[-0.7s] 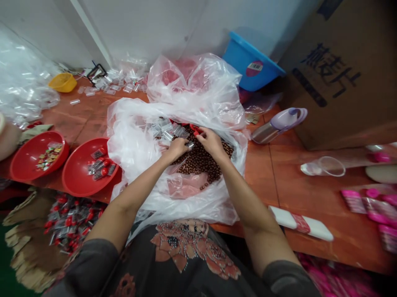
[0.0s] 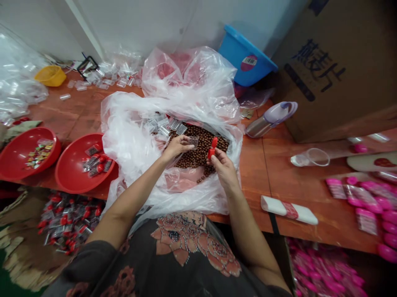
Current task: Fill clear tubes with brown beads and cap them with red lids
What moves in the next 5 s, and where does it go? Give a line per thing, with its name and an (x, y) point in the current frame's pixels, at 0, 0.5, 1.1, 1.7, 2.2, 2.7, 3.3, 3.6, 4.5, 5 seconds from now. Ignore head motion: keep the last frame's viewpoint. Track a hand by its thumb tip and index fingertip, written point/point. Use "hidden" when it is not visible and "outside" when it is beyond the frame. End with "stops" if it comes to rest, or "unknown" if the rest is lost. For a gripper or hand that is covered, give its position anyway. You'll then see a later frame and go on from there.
clear plastic tube: (193, 142) (189, 161) (187, 167) (184, 179) (183, 182) hidden hidden hidden hidden hidden
red flip lid: (213, 148) (194, 152) (194, 159) (186, 165) (183, 172) hidden hidden hidden hidden hidden
clear plastic tube: hidden hidden hidden hidden hidden hidden (185, 127) (187, 147) (199, 140) (202, 156)
red flip lid: hidden hidden hidden hidden hidden hidden (196, 127) (225, 149) (221, 165) (222, 149)
left hand: (195, 147)/(191, 142) (193, 167)/(193, 158) (194, 173)/(194, 164) (181, 156)/(195, 165) (181, 163)/(191, 167) (81, 139)/(91, 138) (185, 131)/(184, 129) (188, 150)/(189, 145) (205, 144)/(202, 139) (205, 161)/(203, 153)
right hand: (212, 155)/(212, 148) (201, 161)/(195, 152) (200, 168)/(195, 162) (182, 184)/(187, 164) (178, 188)/(180, 167) (188, 149)/(184, 139) (198, 130)/(194, 126) (217, 147)/(224, 136) (219, 165)/(218, 156) (219, 152)/(217, 146)

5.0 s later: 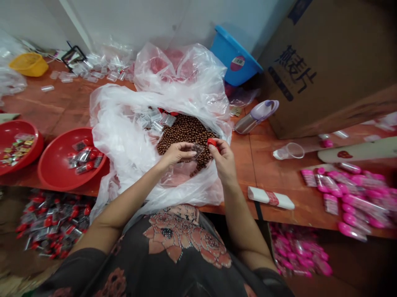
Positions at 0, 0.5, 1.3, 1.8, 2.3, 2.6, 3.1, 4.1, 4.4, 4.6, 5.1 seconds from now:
clear plastic tube: (195, 149) (190, 159) (181, 159) (184, 163) (182, 163) (182, 163) (181, 168) (170, 166) hidden hidden hidden
red flip lid: (213, 142) (201, 153) (190, 157) (193, 158) (192, 160) (189, 157) (193, 161) (169, 159) hidden hidden hidden
left hand: (197, 154)/(196, 147) (191, 162)/(193, 156) (187, 165)/(188, 157) (187, 169)/(190, 161) (187, 169)/(191, 162) (189, 168)/(189, 160) (186, 157)/(191, 160) (165, 148)/(172, 150) (54, 133)/(62, 130) (125, 121)/(129, 120) (173, 131)/(175, 129)
right hand: (210, 145)/(209, 140) (200, 156)/(198, 151) (190, 164)/(188, 150) (197, 164)/(191, 154) (194, 168)/(190, 156) (193, 164)/(189, 153) (195, 162)/(198, 155) (167, 175)/(168, 151) (181, 143)/(176, 135) (182, 120)/(173, 113) (187, 126)/(183, 125)

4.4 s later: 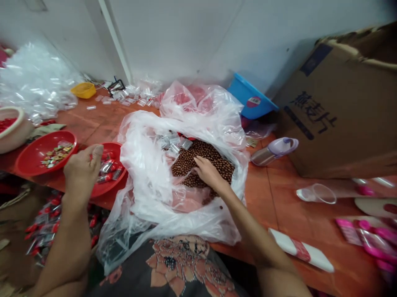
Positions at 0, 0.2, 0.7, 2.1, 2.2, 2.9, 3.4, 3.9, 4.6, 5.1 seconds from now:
clear plastic tube: hidden hidden hidden (210, 163) (211, 164) (207, 180) (204, 181) (198, 182) (192, 195) (143, 172)
red flip lid: hidden hidden hidden (229, 185) (230, 184) (228, 171) (212, 169) (202, 175) (194, 185) (145, 164)
left hand: (99, 146)/(103, 144) (153, 142)/(156, 141) (190, 153)/(192, 151) (215, 167)/(214, 162) (215, 168)/(214, 163) (206, 185)/(210, 176) (204, 189)/(209, 178) (204, 190)/(204, 179) (194, 179)/(199, 185) (140, 162)/(145, 158)
right hand: (196, 166)/(192, 157) (200, 144)/(191, 136) (204, 151)/(200, 149) (226, 190)/(229, 179) (226, 190)/(229, 180) (224, 177)/(224, 167) (213, 178)/(213, 169) (202, 189)/(202, 174) (188, 200)/(193, 177) (175, 189)/(177, 164)

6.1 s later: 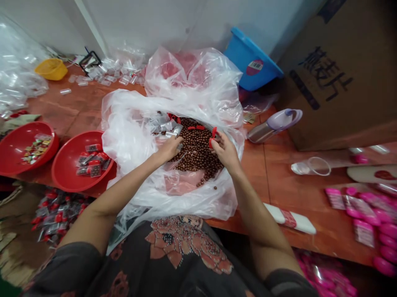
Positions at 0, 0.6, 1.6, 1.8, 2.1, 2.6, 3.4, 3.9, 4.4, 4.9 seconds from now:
clear plastic tube: (181, 146) (201, 142) (203, 158) (198, 161) (194, 164) (191, 178) (185, 181) hidden hidden hidden
red flip lid: (212, 138) (223, 172) (218, 148) (201, 153) (199, 157) (193, 163) (186, 171) hidden hidden hidden
clear plastic tube: hidden hidden hidden hidden hidden hidden hidden hidden (178, 129) (186, 144)
red flip lid: hidden hidden hidden hidden hidden hidden hidden (195, 127) (196, 127) (221, 162)
left hand: (178, 150)/(183, 143) (203, 149)/(202, 137) (206, 166)/(209, 154) (205, 172)/(207, 159) (205, 175)/(205, 163) (191, 154)/(202, 164) (186, 161)/(193, 158) (70, 138)/(76, 143) (174, 138)/(176, 139) (187, 149)/(190, 141)
right hand: (212, 140)/(212, 130) (218, 174)/(220, 169) (220, 159)/(219, 150) (209, 163)/(204, 156) (197, 174)/(202, 155) (188, 182)/(192, 165) (180, 183)/(183, 165) (193, 152)/(190, 142) (200, 131)/(198, 126) (212, 168)/(218, 161)

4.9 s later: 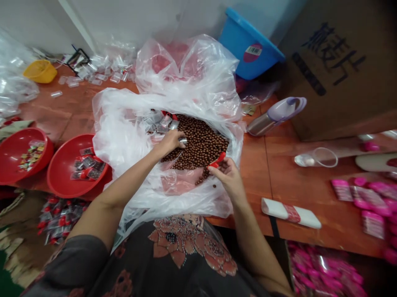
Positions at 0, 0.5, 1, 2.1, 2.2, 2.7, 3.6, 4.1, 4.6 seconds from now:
clear plastic tube: (182, 142) (200, 139) (198, 152) (191, 175) (193, 175) (191, 173) (186, 176) (184, 178) (181, 177)
red flip lid: (218, 161) (222, 174) (228, 165) (204, 176) (206, 175) (208, 170) (201, 180) (197, 183) (194, 178)
left hand: (184, 147)/(186, 138) (203, 146)/(204, 138) (201, 162)/(201, 150) (193, 185)/(199, 170) (193, 184)/(199, 169) (190, 183)/(197, 168) (187, 185)/(194, 169) (189, 180)/(194, 162) (190, 181)/(190, 166)
right hand: (209, 167)/(216, 159) (214, 174)/(217, 169) (219, 163)/(223, 157) (201, 173)/(204, 167) (204, 170)/(206, 166) (212, 164)/(211, 159) (200, 177)/(201, 171) (196, 181)/(194, 172) (206, 171)/(203, 161)

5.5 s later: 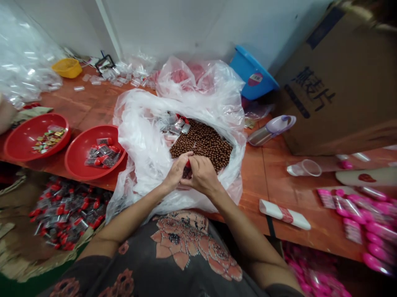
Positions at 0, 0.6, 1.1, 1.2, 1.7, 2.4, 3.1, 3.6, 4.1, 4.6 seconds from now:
clear plastic tube: hidden hidden (188, 134) (188, 138) (201, 148) (214, 148) (195, 154) (193, 158) (189, 159) (182, 168)
red flip lid: hidden hidden (196, 124) (203, 129) (213, 165) (226, 161) (213, 154) (208, 151) (196, 156) hidden
left hand: (187, 156)/(194, 152) (122, 119)/(122, 122) (184, 131)/(191, 132) (183, 136)/(187, 135) (200, 149)/(203, 147) (214, 153)/(214, 147) (199, 160)/(201, 150) (193, 165)/(197, 156) (194, 167)/(198, 156) (182, 171)/(186, 165)
right hand: (178, 176)/(184, 158) (190, 120)/(184, 117) (201, 128)/(198, 127) (206, 131)/(205, 131) (216, 169)/(213, 160) (227, 159)/(225, 154) (215, 153)/(210, 151) (208, 154)/(206, 148) (202, 161)/(197, 151) unknown

